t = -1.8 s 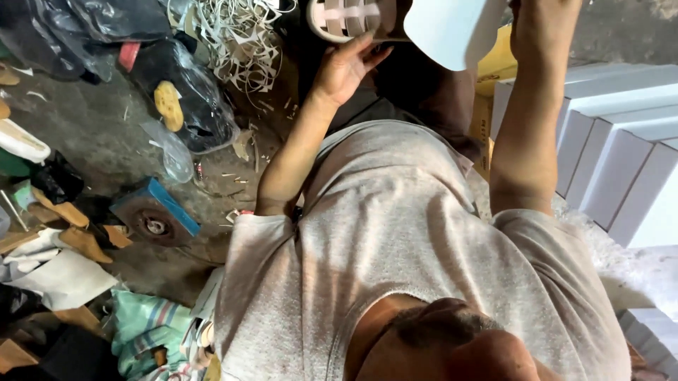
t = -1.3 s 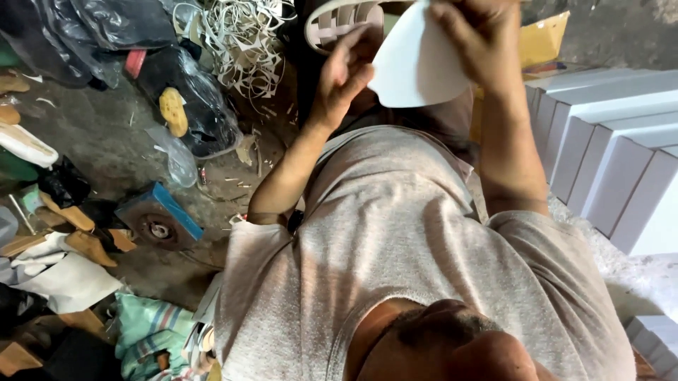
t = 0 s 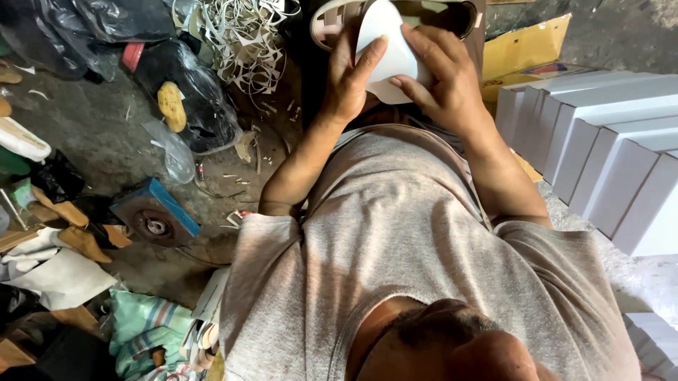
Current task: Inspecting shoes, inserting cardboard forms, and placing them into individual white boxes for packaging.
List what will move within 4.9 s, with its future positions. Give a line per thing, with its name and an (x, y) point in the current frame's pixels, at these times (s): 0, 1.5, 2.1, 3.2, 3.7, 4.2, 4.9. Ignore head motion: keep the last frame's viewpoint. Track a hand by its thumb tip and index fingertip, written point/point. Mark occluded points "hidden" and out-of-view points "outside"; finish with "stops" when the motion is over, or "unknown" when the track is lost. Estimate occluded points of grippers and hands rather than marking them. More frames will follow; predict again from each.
beige and pink strappy shoe: (408, 16) (398, 20) (390, 26) (379, 25) (384, 24) (395, 24) (405, 19)
white cardboard shoe form: (390, 53) (424, 61) (429, 36) (396, 24) (397, 25) (397, 22) (403, 16)
left hand: (380, 40)/(383, 14) (375, 31)/(388, 23) (392, 65)/outside (365, 58)/outside (365, 58)/outside (328, 39)/(303, 3) (316, 28)/outside
right hand: (393, 80)/(406, 29) (437, 100)/(436, 73) (436, 55)/(444, 9) (422, 25)/outside (413, 19)/(427, 22) unknown

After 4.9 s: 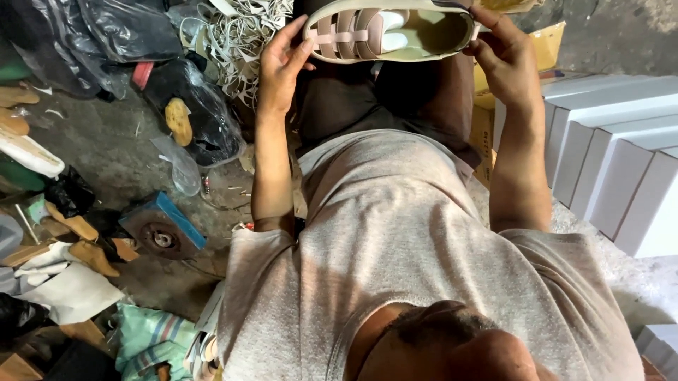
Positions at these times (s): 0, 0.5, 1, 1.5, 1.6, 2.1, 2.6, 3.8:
beige and pink strappy shoe: (389, 32) (388, 32) (395, 33) (395, 33) (396, 34) (401, 32) (408, 22) (407, 23)
white cardboard shoe form: (393, 31) (392, 31) (396, 27) (396, 20) (398, 17) (404, 12) (409, 2) (404, 9)
left hand: (311, 44)/(304, 18) (308, 43)/(302, 18) (309, 47)/(307, 18) (309, 58)/(303, 19) (311, 57)/(306, 20) (318, 51)/(316, 25) (317, 43)/(315, 16) (271, 26)/(304, 37)
right hand: (468, 40)/(470, 8) (467, 37)/(468, 7) (478, 36)/(473, 9) (477, 36)/(469, 10) (478, 33)/(471, 12) (488, 33)/(471, 10) (482, 28)/(474, 9) (470, 49)/(475, 6)

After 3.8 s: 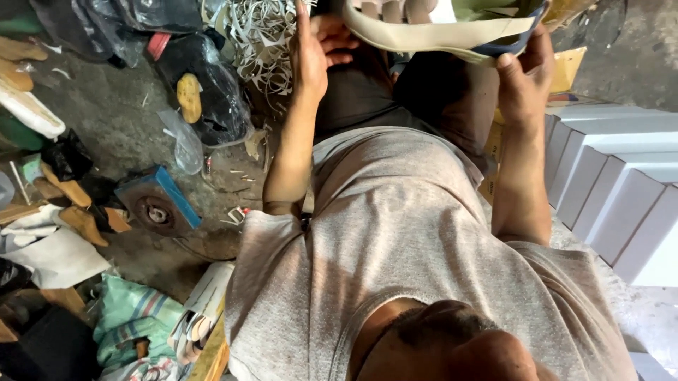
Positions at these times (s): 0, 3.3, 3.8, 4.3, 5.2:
beige and pink strappy shoe: hidden hidden outside (421, 6) (425, 14)
left hand: (307, 12)/(336, 28) (360, 34)/(362, 27) outside outside (352, 8)/outside

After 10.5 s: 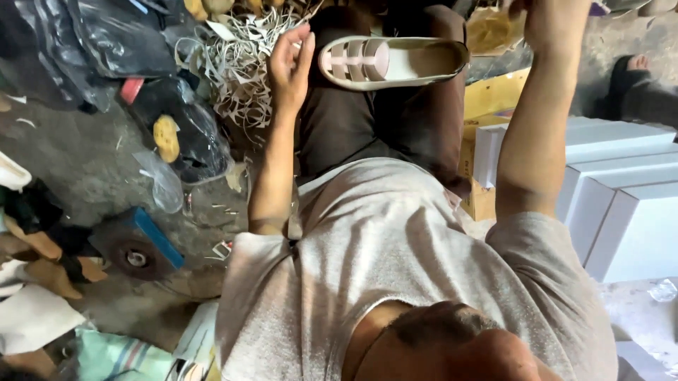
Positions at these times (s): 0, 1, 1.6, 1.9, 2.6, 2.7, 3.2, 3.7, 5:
olive insole with white backing: hidden (390, 41) (394, 52) (393, 51) (388, 50) (390, 52) (383, 50) (432, 51) (401, 48)
left hand: (310, 44)/(310, 32) (333, 59)/(333, 56) (327, 45)/(318, 69) (325, 44)/(327, 45) (319, 44)/(322, 39) (320, 41)/(323, 39) (319, 39)/(322, 36) (370, 61)/(384, 61) (352, 92)/(337, 27)

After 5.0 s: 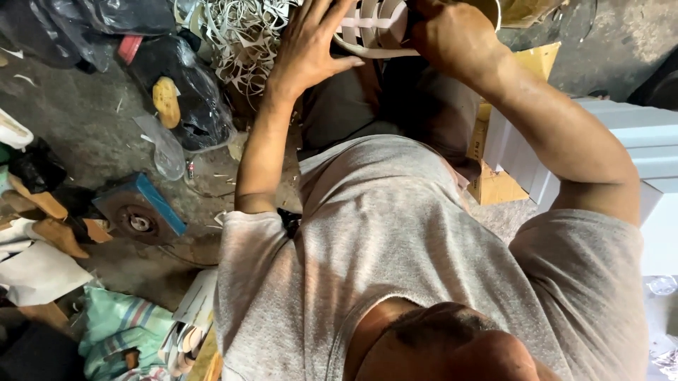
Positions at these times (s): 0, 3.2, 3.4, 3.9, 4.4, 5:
beige and pink strappy shoe: (400, 29) (418, 96) (415, 94) (431, 103) (439, 99) (434, 97)
olive insole with white backing: (422, 17) (412, 52) (411, 46) (412, 62) stops
left hand: (364, 65)/outside (388, 45)/(432, 81) (385, 41)/(429, 58) (393, 49)/(429, 52) (402, 46)/(440, 53) (400, 44)/(443, 68)

